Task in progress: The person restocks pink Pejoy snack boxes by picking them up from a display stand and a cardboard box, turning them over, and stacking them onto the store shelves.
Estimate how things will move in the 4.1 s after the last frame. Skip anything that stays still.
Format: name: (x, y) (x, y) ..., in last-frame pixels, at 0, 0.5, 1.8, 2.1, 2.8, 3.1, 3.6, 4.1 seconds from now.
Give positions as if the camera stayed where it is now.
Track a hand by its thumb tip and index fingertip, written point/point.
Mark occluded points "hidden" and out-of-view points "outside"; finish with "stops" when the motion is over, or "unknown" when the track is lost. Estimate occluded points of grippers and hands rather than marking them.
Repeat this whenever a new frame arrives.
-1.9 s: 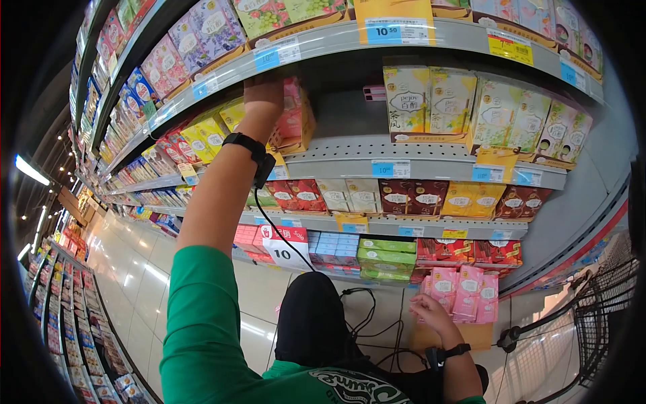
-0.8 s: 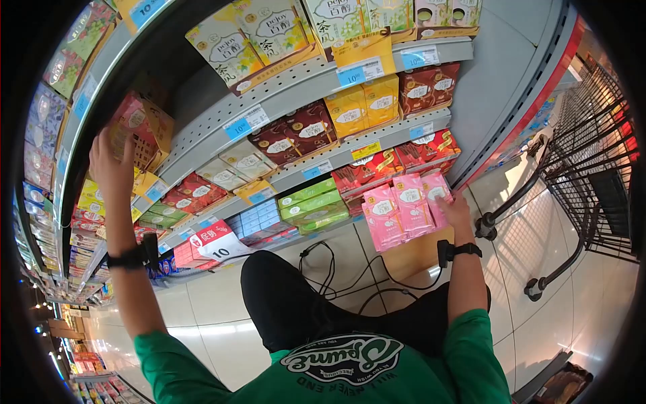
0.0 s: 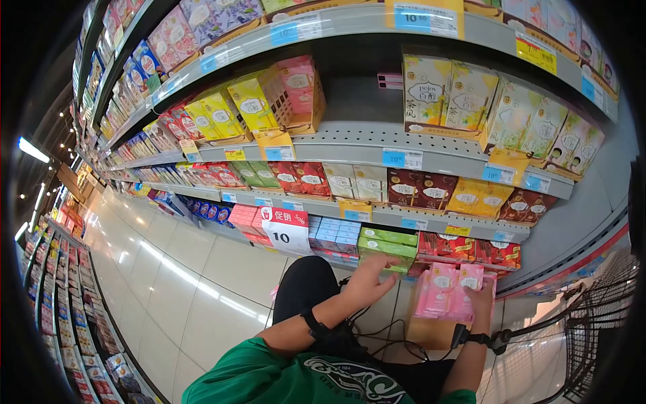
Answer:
pink Pejoy box: (488, 286) (448, 273) (279, 73) (316, 85) hidden hidden hidden hidden
left hand: (394, 277)/(395, 262) (248, 257)/(246, 253) (280, 320)/(277, 320) (301, 319)/(296, 316) (296, 313)/(298, 312) (291, 316)/(293, 316) (292, 307)/(289, 300) (296, 301)/(285, 288)
right hand: (468, 287)/(480, 282) (457, 273)/(469, 247) (290, 68)/(299, 58) (318, 79)/(331, 70) (281, 107)/(304, 85) (287, 103)/(304, 86) (302, 96)/(308, 91) (301, 93)/(308, 89)

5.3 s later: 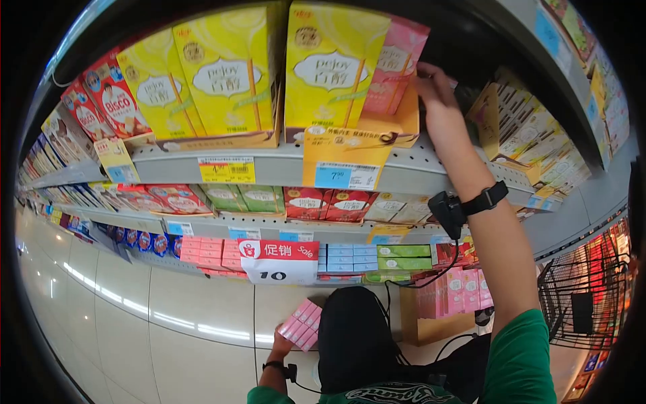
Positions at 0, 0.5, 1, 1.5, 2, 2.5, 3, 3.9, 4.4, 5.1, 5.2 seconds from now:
display tray of pink Pejoy boxes: (303, 325) (305, 326) (305, 324) (268, 332) (284, 346) (322, 332) (334, 329) (326, 333) (319, 339) (323, 343) (327, 345)
pink Pejoy box: hidden hidden hidden hidden (529, 291) (495, 286) (487, 286) (509, 117) (406, 54) (393, 71) (393, 71)
pink Pejoy box: hidden hidden hidden hidden hidden hidden hidden (294, 321) (289, 327) (294, 332) (298, 335)
left hand: (301, 335)/(294, 323) (294, 335)/(283, 321) (288, 334)/(282, 319) (255, 350)/(246, 332) (244, 350)/(250, 334) (279, 352)/(276, 343) (295, 356)/(290, 347) (264, 319)/(290, 304) (259, 326)/(285, 311) (268, 329)/(283, 317) (274, 332)/(288, 321)
right hand: (417, 79)/(415, 68) (417, 74)/(415, 68) (423, 75)/(417, 68) (437, 77)/(435, 70) (439, 309)/(432, 289) (492, 286)/(495, 281) (483, 296)/(484, 290) (488, 144)/(486, 111) (417, 70)/(423, 51) (418, 191)/(425, 162) (387, 313)/(379, 298)

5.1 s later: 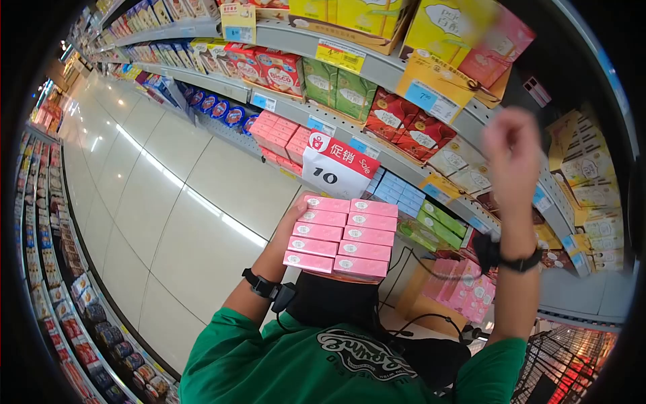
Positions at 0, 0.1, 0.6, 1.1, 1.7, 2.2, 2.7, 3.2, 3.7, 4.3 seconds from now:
display tray of pink Pejoy boxes: (342, 238) (345, 239) (356, 255) (354, 262) (355, 254) (354, 251) (354, 245) (360, 246) (361, 255) (369, 246)
pink Pejoy box: (371, 221) (375, 222) (387, 238) (395, 247) (560, 119) (522, 52) (500, 49) stops
pink Pejoy box: (323, 217) (325, 219) (337, 237) (334, 242) (335, 238) (332, 235) (333, 227) (342, 224) (346, 233) (525, 141)
left hand: (304, 201)/(320, 200) (308, 204)/(323, 204) (320, 220)/(331, 216) (315, 226)/(330, 223) (316, 220)/(331, 217) (313, 219)/(328, 215) (315, 212)/(330, 209) (329, 209)/(342, 202) (336, 233)/(344, 214) (333, 232)/(345, 213)
right hand: (482, 129)/(495, 113) (414, 226)/(414, 208) (414, 245)/(415, 228) (416, 262)/(418, 242) (590, 173)/(607, 158) (551, 66)/(562, 49) (515, 54)/(544, 30) (372, 230)/(376, 219) (368, 240)/(372, 225) (576, 214)/(596, 164)

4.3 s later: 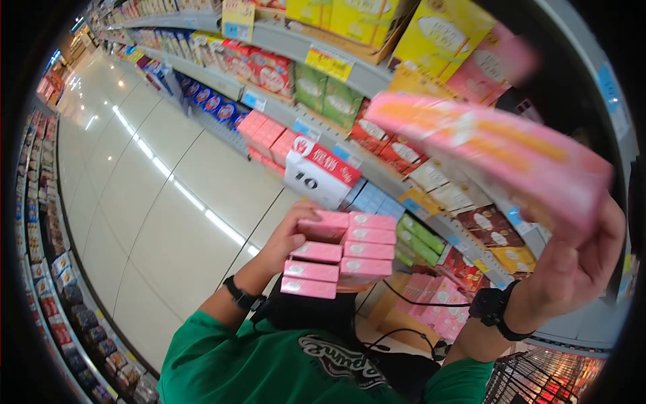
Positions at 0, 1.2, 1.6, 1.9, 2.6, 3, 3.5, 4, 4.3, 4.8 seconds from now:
display tray of pink Pejoy boxes: (338, 255) (322, 251) (322, 248) (328, 250) (330, 255) (339, 257) (348, 256) (358, 270) (357, 270) (352, 282)
pink Pejoy box: (490, 154) (500, 65) (495, 62) (495, 67) (492, 71) (496, 98) stops
pink Pejoy box: hidden hidden hidden hidden hidden (483, 309) (435, 301) (453, 302) (476, 288) (376, 241)
left hand: (303, 237)/(318, 219) (280, 233)/(296, 215) (282, 231)/(298, 214) (287, 233)/(302, 214) (290, 241)/(303, 219) (296, 240)/(308, 215) (306, 237)/(320, 209) (323, 258)/(338, 229) stops
right hand: (554, 239)/(581, 188) (508, 78)/(543, 54) (479, 94)/(503, 80) (482, 105)/(505, 86) (484, 105)/(499, 89) (550, 303)/(559, 288) (441, 292)/(460, 289) (458, 297)/(472, 280) (511, 305)/(501, 276) (402, 268)/(425, 234)

